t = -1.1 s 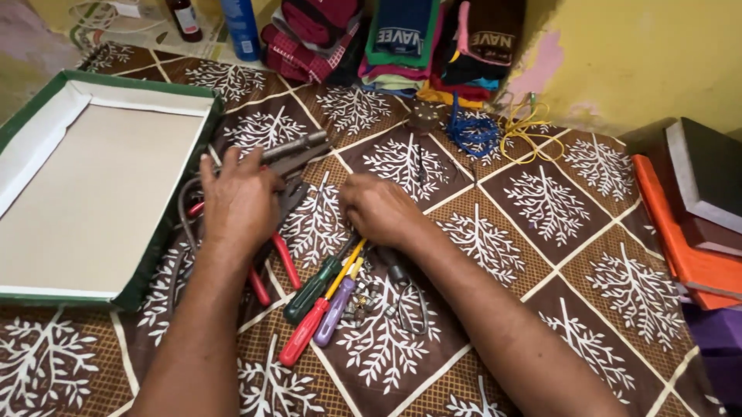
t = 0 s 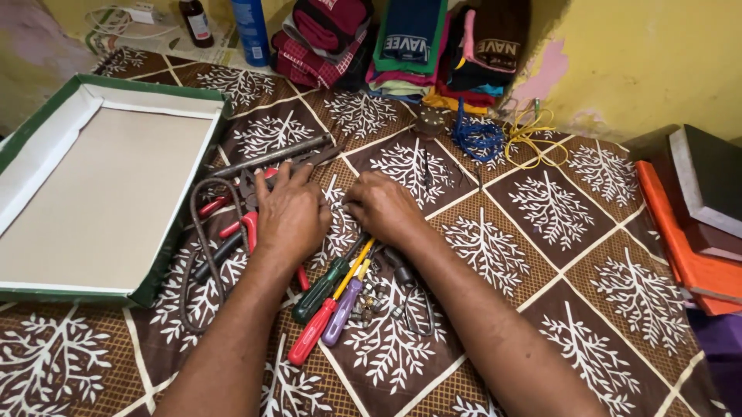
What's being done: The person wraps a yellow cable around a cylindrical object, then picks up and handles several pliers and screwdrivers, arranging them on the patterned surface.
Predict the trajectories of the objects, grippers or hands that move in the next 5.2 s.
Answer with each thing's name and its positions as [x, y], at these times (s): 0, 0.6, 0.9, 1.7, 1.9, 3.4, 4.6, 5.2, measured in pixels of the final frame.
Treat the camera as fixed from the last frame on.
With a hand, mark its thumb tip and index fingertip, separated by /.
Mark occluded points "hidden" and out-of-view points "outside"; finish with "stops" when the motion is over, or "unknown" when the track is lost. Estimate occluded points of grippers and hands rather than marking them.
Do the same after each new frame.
small metal screw: hidden [352, 176] [362, 171] [359, 167] [365, 168] [489, 180] [490, 175] [491, 174]
left hand: [320, 208]/[316, 204] [347, 183]/[342, 172] [356, 178]/[353, 174] [359, 172]/[353, 167] [366, 174]/[361, 165] [490, 202]/[481, 171] [497, 209]/[489, 178] [494, 209]/[482, 177]
right hand: [347, 210]/[349, 201] [357, 175]/[354, 165] [368, 165]/[365, 155] [364, 167]/[361, 161] [368, 165]/[366, 162] [494, 177]/[496, 173] stops

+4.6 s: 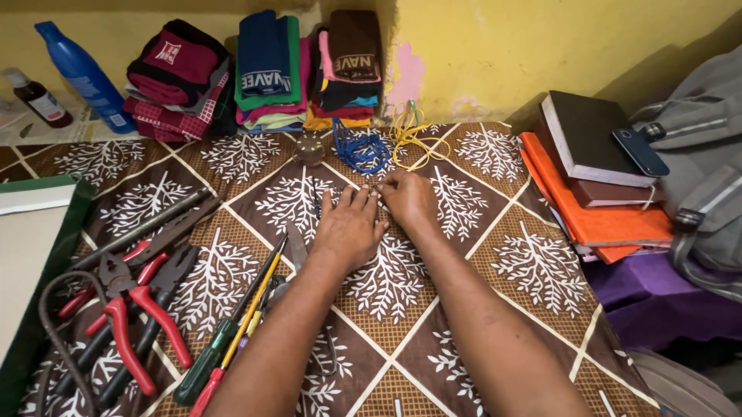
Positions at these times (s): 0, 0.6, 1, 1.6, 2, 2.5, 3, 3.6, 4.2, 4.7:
green-handled screwdriver: [224, 337] [224, 337] [224, 337] [224, 337] [224, 337] [210, 362] [199, 348] [180, 384] stops
red screwdriver with yellow shaft: [227, 360] [227, 360] [227, 360] [227, 360] [227, 360] [227, 360] [227, 360] [216, 368] [207, 353] [197, 361]
purple-handled screwdriver: [252, 327] [252, 327] [252, 327] [252, 327] [252, 327] [252, 327] [252, 327] [252, 327] [252, 327] [244, 354]
left hand: [385, 221]/[373, 191] [382, 222]/[365, 192] [367, 223]/[350, 189] [215, 258]/[209, 233] [214, 292]/[213, 281] [231, 316]/[221, 304] [212, 299]/[190, 286] [240, 317]/[233, 304] [226, 307]/[215, 292] [238, 317]/[234, 304]
right hand: [382, 187]/[383, 180] [380, 188]/[380, 181] [371, 180]/[373, 175] [286, 232]/[286, 224] [248, 287]/[239, 280] [244, 291]/[242, 279] [260, 304]/[242, 300] [239, 289]/[224, 275] [252, 319]/[233, 306] [240, 297]/[222, 280]

